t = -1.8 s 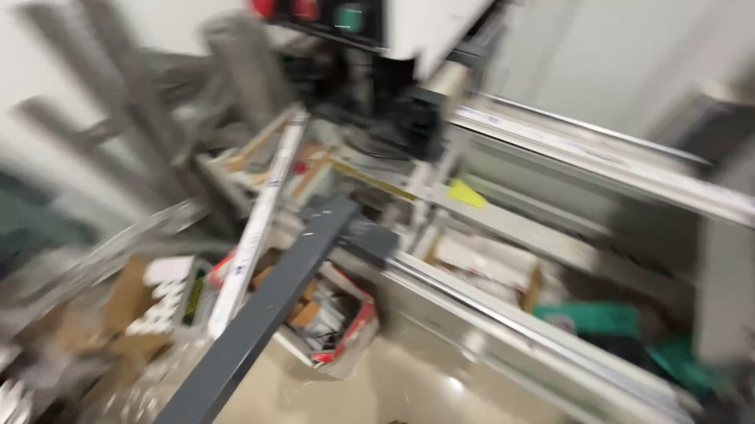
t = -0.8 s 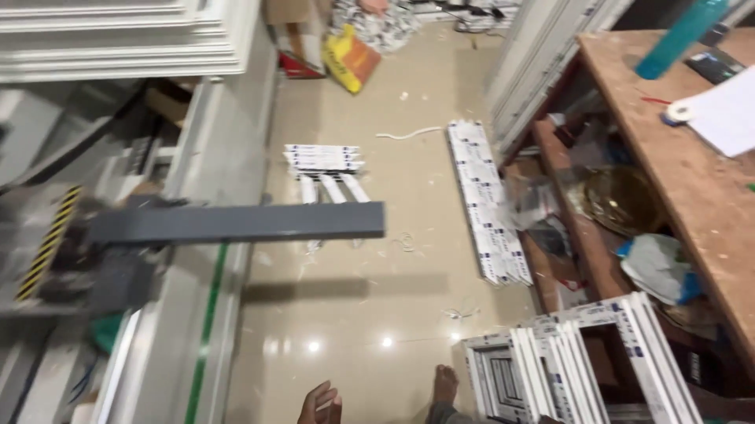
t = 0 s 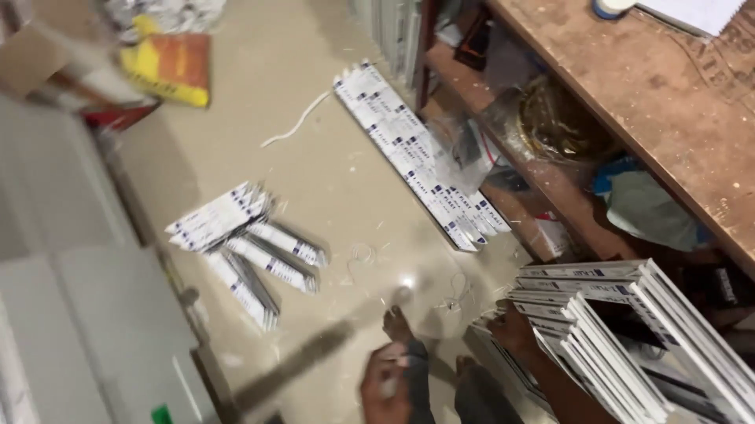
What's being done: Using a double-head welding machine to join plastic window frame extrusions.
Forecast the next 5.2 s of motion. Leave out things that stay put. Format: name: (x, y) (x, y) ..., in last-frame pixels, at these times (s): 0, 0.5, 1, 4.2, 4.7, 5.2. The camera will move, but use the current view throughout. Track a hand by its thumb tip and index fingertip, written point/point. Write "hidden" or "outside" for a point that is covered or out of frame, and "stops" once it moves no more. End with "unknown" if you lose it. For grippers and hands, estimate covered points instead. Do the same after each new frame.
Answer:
long white I-PLAST profile: (399, 163) (399, 163) (432, 200) hidden outside outside
long white I-PLAST profile: hidden hidden (427, 201) hidden outside outside
left hand: (397, 362)/(393, 353) (442, 348)/(443, 348) (461, 323)/(457, 320) unknown
right hand: (485, 326)/(496, 304) (456, 264)/(472, 254) (448, 242)/(456, 239) unknown

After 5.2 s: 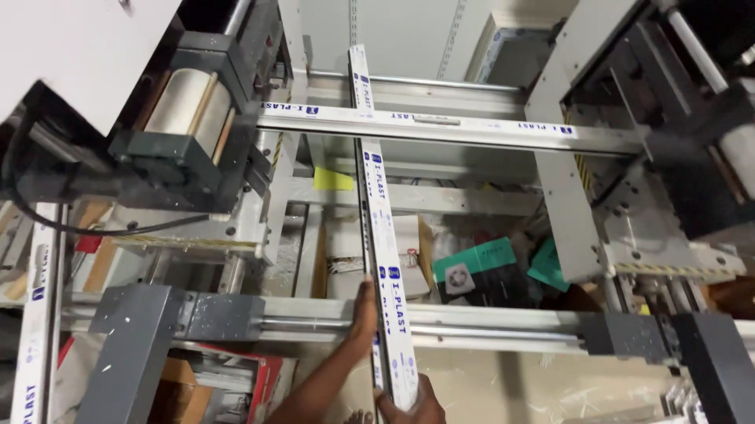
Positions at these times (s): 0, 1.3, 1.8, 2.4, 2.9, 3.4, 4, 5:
long white I-PLAST profile: (383, 230) (472, 236) stops
long white I-PLAST profile: (369, 233) (330, 185) stops
left hand: (366, 278)/(384, 282) outside/(447, 400) outside outside outside outside outside outside
right hand: (384, 408)/(407, 387) outside outside outside outside outside outside outside

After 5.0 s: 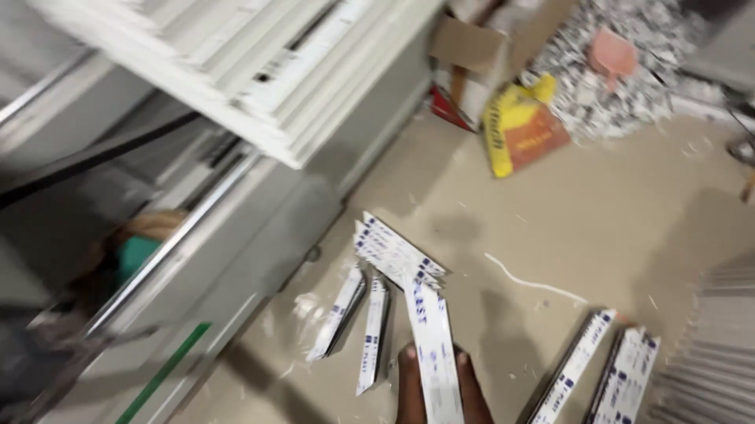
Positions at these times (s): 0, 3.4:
right hand: (466, 400)/(437, 388) outside

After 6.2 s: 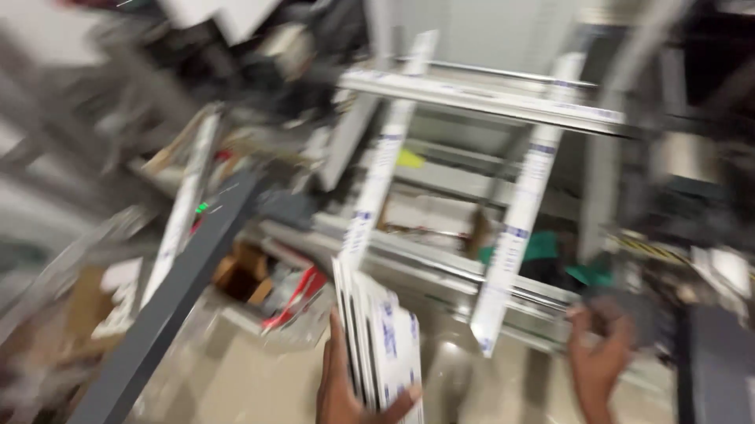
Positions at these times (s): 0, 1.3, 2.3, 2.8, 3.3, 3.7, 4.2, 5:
bundle of short white profiles: (380, 342) (141, 320) (140, 245) stops
short white mitred profile: hidden (166, 294) (248, 158) (248, 137) (248, 138) (250, 136) (243, 138) (243, 146)
left hand: (393, 420)/(348, 365) (146, 285)/(170, 276) (228, 191)/(225, 182) (244, 152)/(239, 154) (248, 153)/(238, 150) (248, 156)/(236, 150) stops
right hand: (577, 311)/(594, 307) (129, 335)/(170, 309) (282, 159)/(272, 139) (287, 212)/(288, 194) (170, 98)/(143, 44) (173, 63)/outside (205, 164)/(199, 109) (218, 221)/(244, 172)

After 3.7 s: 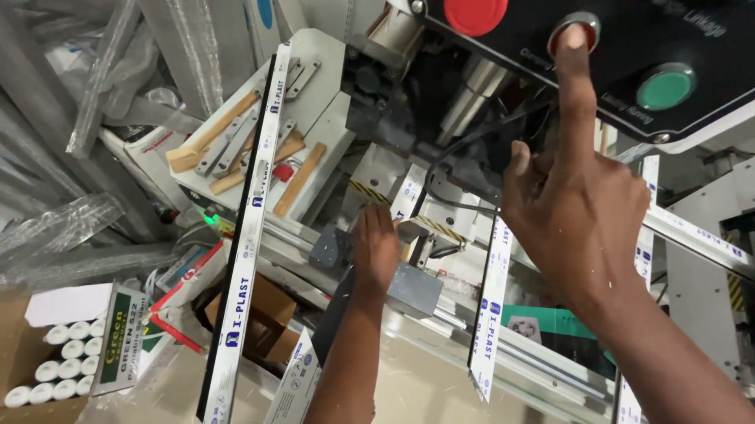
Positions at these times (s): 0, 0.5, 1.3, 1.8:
short white mitred profile: (408, 196) (402, 199) (400, 209) (400, 210)
right hand: (525, 152)/(588, 51) (429, 272)/(482, 208) (418, 352)/(482, 293) (522, 210)/(650, 133)

